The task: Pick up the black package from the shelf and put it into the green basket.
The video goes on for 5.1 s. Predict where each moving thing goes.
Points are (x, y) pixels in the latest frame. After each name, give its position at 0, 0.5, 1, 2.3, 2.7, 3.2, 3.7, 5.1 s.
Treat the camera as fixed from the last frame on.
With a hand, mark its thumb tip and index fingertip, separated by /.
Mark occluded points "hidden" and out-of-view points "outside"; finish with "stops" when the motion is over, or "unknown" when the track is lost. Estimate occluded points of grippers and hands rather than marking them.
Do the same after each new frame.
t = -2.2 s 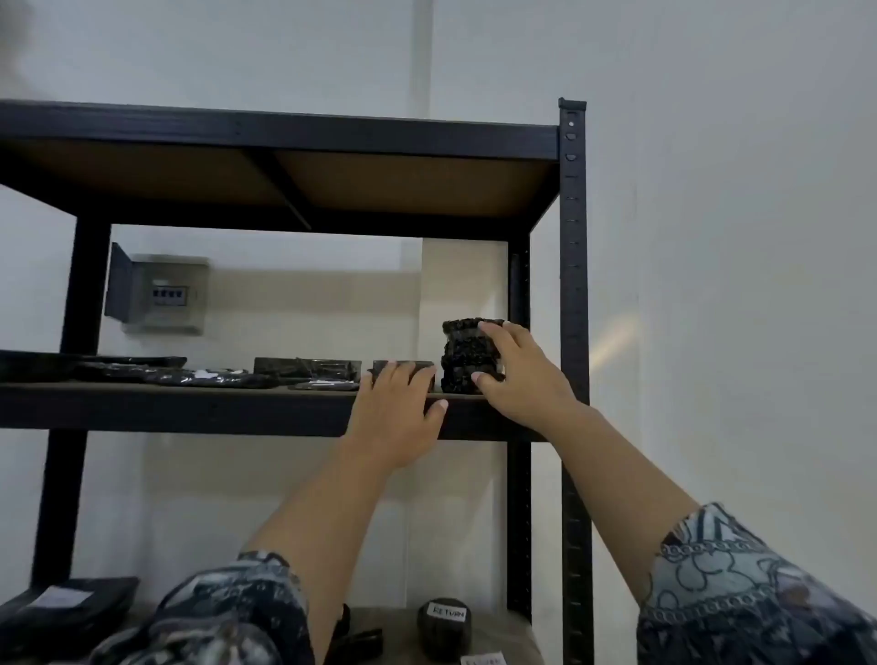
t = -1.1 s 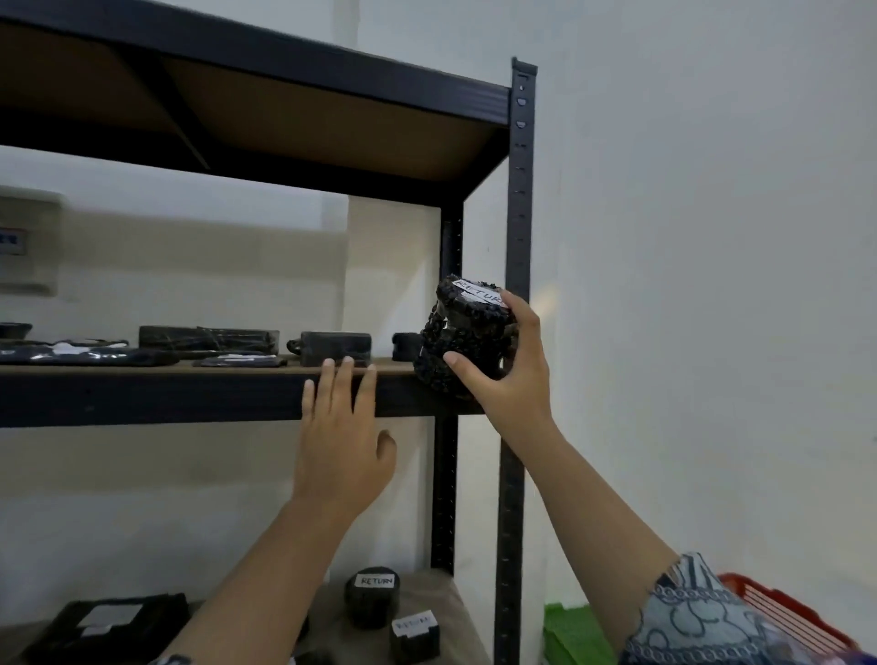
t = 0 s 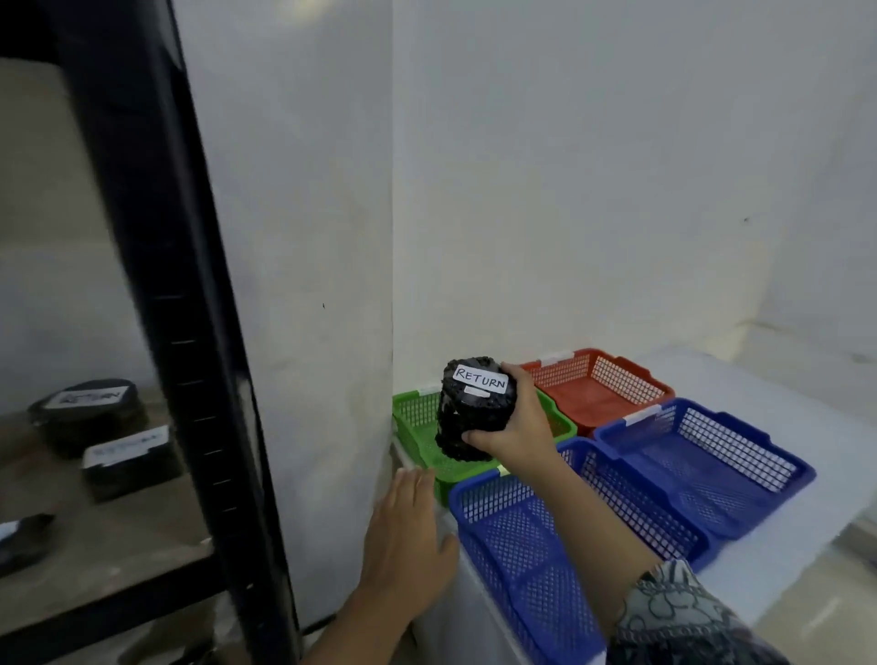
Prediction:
tall black cylindrical package: (476, 407) (455, 409) (422, 416) stops
left hand: (454, 516)/(430, 452) (460, 473)/(426, 438) (464, 469)/(426, 440) (376, 534)/(336, 405) unknown
right hand: (461, 439)/(494, 369) (454, 430)/(465, 386) (430, 436)/(430, 395) (381, 373)/(388, 310) unknown

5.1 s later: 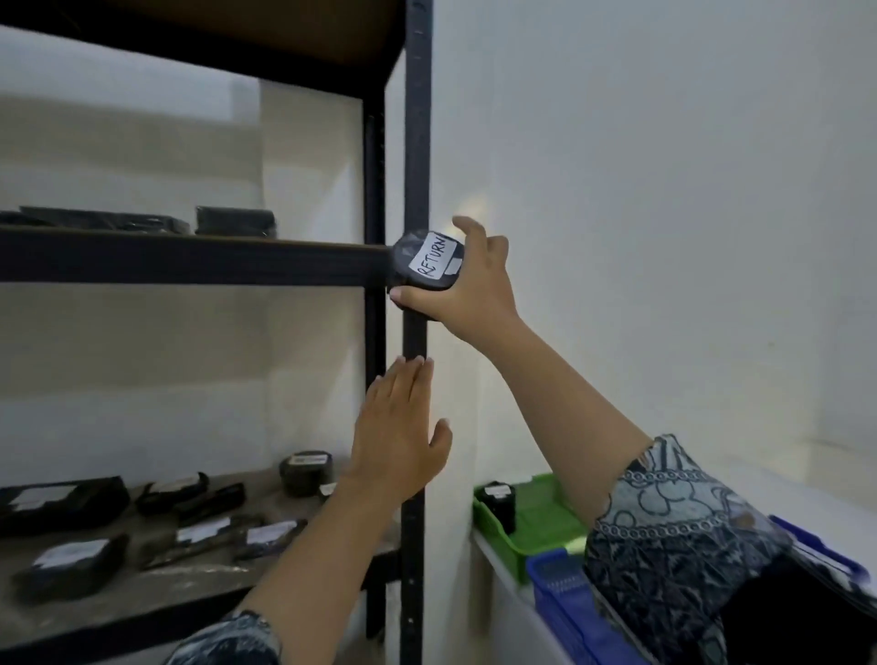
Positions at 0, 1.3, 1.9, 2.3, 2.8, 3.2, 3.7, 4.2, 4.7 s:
short round black package: (428, 261) (538, 502) (525, 509) stops
left hand: (445, 413)/(427, 353) (533, 531)/(502, 508) (540, 537)/(505, 520) (542, 534)/(505, 520) (542, 525)/(510, 497) (527, 543)/(500, 489) (396, 454)/(358, 383) (247, 287)/(211, 221) (193, 235)/(165, 217)
right hand: (393, 289)/(453, 216) (522, 497)/(542, 485) (525, 520)/(535, 500) (531, 514)/(542, 494) (539, 469)/(543, 454) (516, 448)/(516, 423) (403, 351)/(409, 314) (268, 211)/(280, 179) (214, 206)/(248, 195)

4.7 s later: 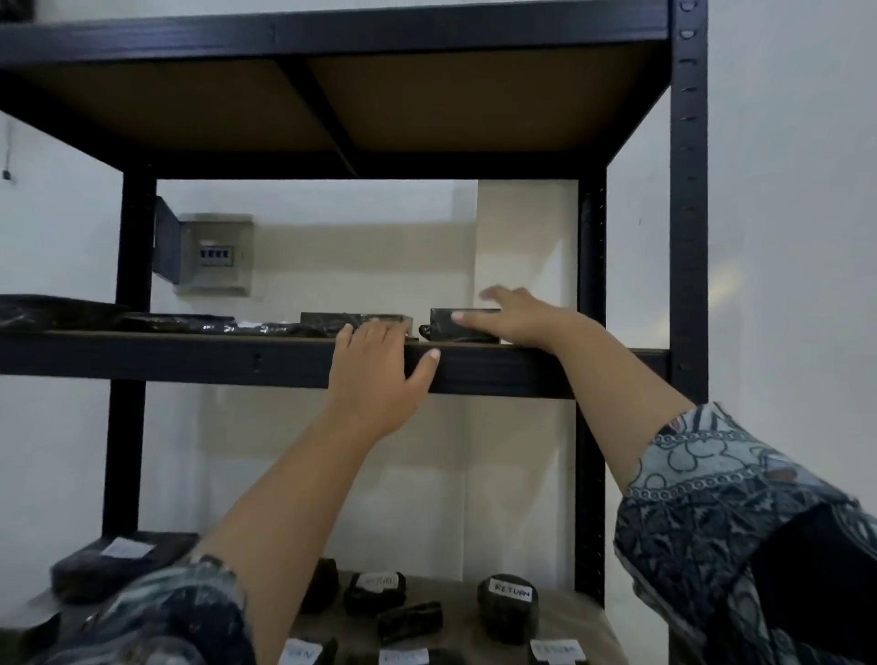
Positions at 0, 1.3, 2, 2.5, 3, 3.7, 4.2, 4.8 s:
small square black box package: (463, 325) (621, 462) outside outside outside outside outside outside
left hand: (435, 346)/(408, 326) (525, 521)/(492, 421) outside outside outside outside outside outside
right hand: (452, 314)/(477, 296) (617, 530)/(644, 406) outside outside outside outside outside outside

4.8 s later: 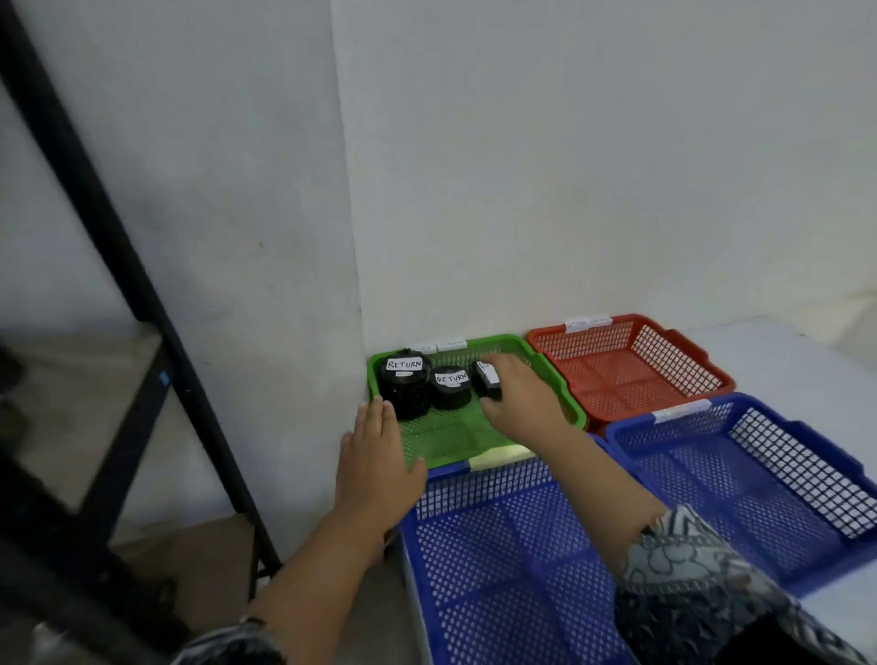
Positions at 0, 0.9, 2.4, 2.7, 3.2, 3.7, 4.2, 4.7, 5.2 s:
small flat black wrapped package: hidden hidden hidden hidden hidden hidden hidden outside (427, 456)

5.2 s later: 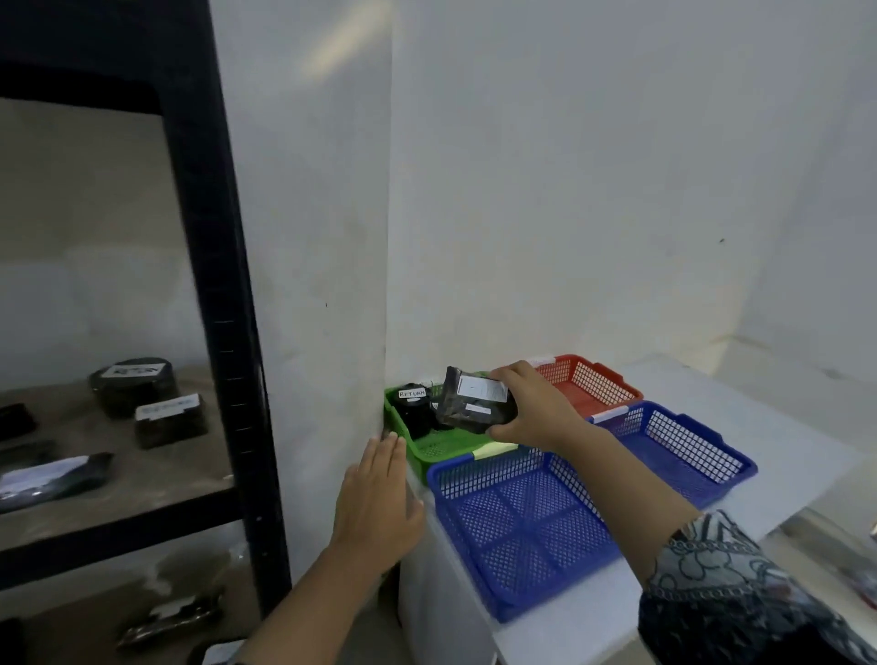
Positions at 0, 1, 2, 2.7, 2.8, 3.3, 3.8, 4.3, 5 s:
small square black box package: (479, 405) (479, 405) (476, 402) (468, 425) (467, 424) (474, 419) hidden hidden hidden
small flat black wrapped package: (476, 402) (436, 439) stops
left hand: (422, 483)/(399, 422) (433, 456)/(404, 434) (438, 455)/(410, 436) (439, 455)/(408, 439) (439, 454)/(408, 438) (433, 454)/(403, 432) (413, 498)/(387, 447) (120, 489)/(53, 355) outside
right hand: (486, 428)/(486, 370) (446, 449)/(434, 418) (470, 418)/(466, 396) (463, 436)/(457, 419) (463, 439)/(454, 418) (485, 419)/(480, 396) (461, 421)/(458, 386) (200, 337)/(205, 250) outside

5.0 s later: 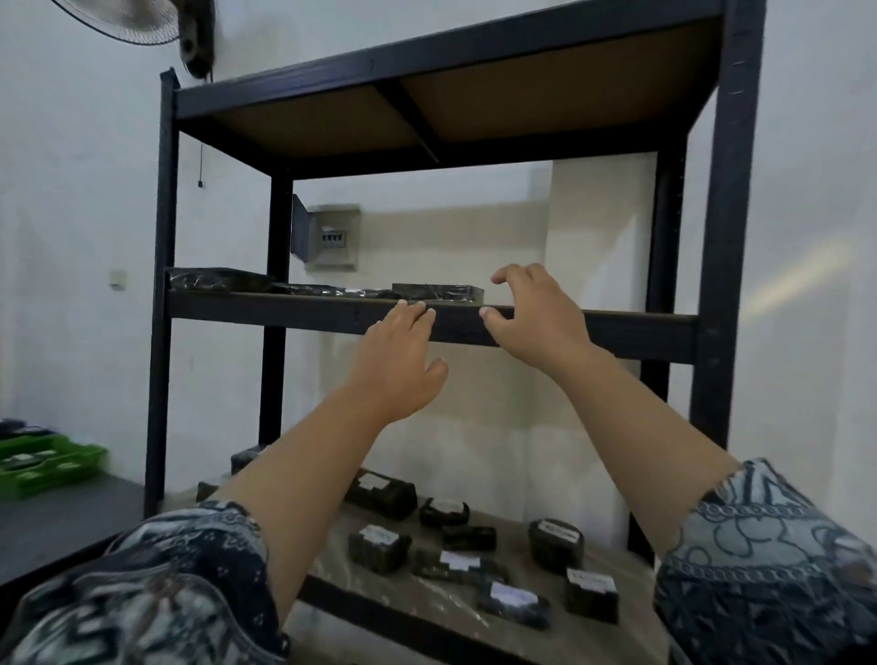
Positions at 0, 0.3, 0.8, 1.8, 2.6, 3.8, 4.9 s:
long black rectangular box package: (437, 293) (437, 293) (437, 293) (450, 295) (512, 280) outside outside
left hand: (441, 351)/(430, 299) (422, 314)/(413, 276) (425, 283)/(430, 272) (418, 283)/(432, 273) (436, 357)/(434, 316) outside outside
right hand: (485, 300)/(494, 272) (472, 285)/(485, 260) (458, 284)/(464, 264) (463, 302)/(491, 290) (530, 328)/(583, 252) outside outside

